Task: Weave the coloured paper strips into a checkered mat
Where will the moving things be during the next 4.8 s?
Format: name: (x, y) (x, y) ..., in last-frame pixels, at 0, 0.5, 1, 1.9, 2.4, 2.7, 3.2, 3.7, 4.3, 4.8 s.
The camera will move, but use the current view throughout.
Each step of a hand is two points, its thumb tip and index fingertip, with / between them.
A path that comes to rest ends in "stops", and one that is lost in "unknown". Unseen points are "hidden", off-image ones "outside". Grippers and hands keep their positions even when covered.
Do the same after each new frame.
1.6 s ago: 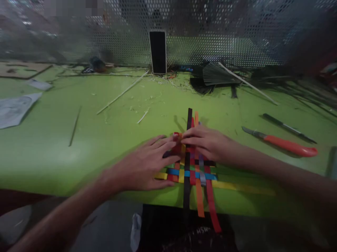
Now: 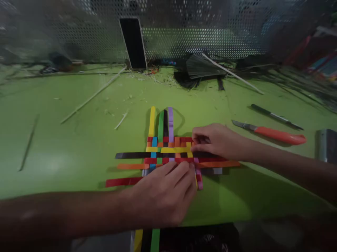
left hand: (189, 187)/(195, 177) (188, 186)/(193, 179) (188, 182)/(187, 178) (188, 182)/(189, 175) (187, 183)/(189, 176) (187, 182)/(189, 176) (186, 183)/(188, 176) (188, 184)/(187, 179) (187, 182)/(186, 180) (184, 179)/(185, 178)
right hand: (190, 147)/(198, 147) (192, 149)/(196, 149) (177, 145)/(177, 148) (188, 148)/(185, 143) (187, 144)/(185, 142) (189, 146)/(179, 142) (186, 147)/(183, 150) (186, 146)/(185, 148) (184, 144)/(180, 141) (181, 143)/(176, 147)

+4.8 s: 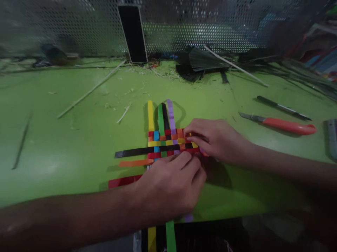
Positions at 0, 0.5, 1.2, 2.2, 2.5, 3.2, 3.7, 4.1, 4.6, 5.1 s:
woven multicoloured paper strip mat: (175, 151) (178, 152) (178, 152) (179, 155) (180, 155) (183, 141) (181, 142) stops
left hand: (196, 172)/(196, 171) (173, 141)/(182, 140) (170, 143)/(169, 150) (172, 142)/(176, 142) (175, 139)/(176, 141) (171, 135)/(168, 133) (171, 139)/(171, 133) (170, 140)/(169, 136) stops
right hand: (190, 135)/(184, 141) (201, 140)/(194, 138) (199, 144)/(189, 131) (199, 144)/(192, 139) (188, 139)/(180, 143) (181, 125)/(181, 129) (181, 128)/(187, 132) (180, 130)/(187, 134) (180, 134)/(185, 136) (183, 130)/(185, 132)

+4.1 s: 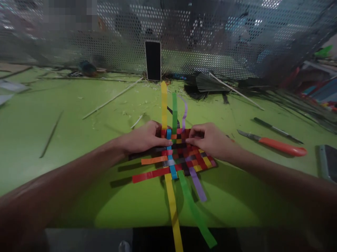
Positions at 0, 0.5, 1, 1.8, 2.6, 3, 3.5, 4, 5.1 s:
right hand: (184, 139)/(190, 143) (184, 143)/(188, 145) (187, 140)/(189, 142) (185, 138)/(184, 142) (185, 138)/(185, 142) (186, 137)/(185, 142) (184, 138)/(185, 141) (182, 139)/(183, 142) (184, 141)/(183, 144)

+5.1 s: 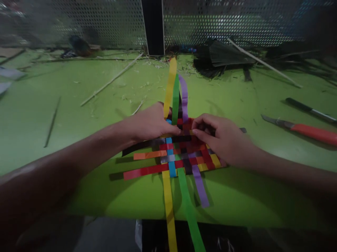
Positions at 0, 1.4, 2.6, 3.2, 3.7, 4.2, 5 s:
woven multicoloured paper strip mat: (190, 146) (190, 146) (190, 148) (188, 147) (186, 148) (179, 145) (181, 144)
left hand: (185, 133)/(183, 128) (185, 133)/(185, 130) (187, 137)/(185, 131) (182, 137)/(180, 131) (178, 138)/(176, 134) unknown
right hand: (194, 130)/(192, 133) (193, 129)/(194, 135) (189, 130)/(191, 136) (190, 133)/(188, 132) (191, 134)/(191, 135) (195, 138)/(186, 134) (204, 137)/(195, 131)

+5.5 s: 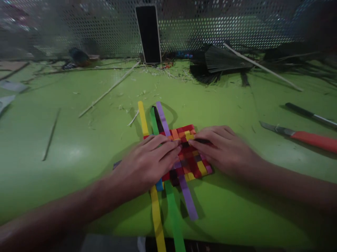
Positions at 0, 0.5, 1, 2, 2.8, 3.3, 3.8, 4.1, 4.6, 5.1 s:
woven multicoloured paper strip mat: (176, 155) (178, 155) (173, 153) (268, 179) (221, 194) (215, 201) (238, 215) (233, 210) (228, 201) (202, 221)
left hand: (175, 157)/(181, 148) (173, 153)/(176, 146) (159, 191)/(156, 154) outside/(219, 225) (160, 207)/(167, 184) (150, 214)/(149, 185) unknown
right hand: (201, 148)/(189, 141) (202, 148)/(190, 141) (166, 144)/(162, 122) unknown

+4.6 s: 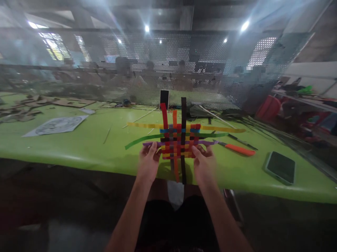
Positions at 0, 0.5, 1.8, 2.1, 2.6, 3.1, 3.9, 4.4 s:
woven multicoloured paper strip mat: (180, 141) (175, 156) (177, 158) (176, 157) (175, 156) (183, 160) (182, 160) (186, 158)
left hand: (158, 142)/(156, 143) (143, 135)/(136, 131) (173, 161)/(178, 154) (174, 163)/(177, 155) (172, 165)/(176, 159) (168, 149)/(171, 147) (167, 148)/(162, 148) (174, 156)/(177, 153)
right hand: (191, 146)/(197, 142) (189, 162)/(186, 159) (182, 160)/(181, 158) (182, 160)/(181, 159) (190, 164)/(185, 155) unknown

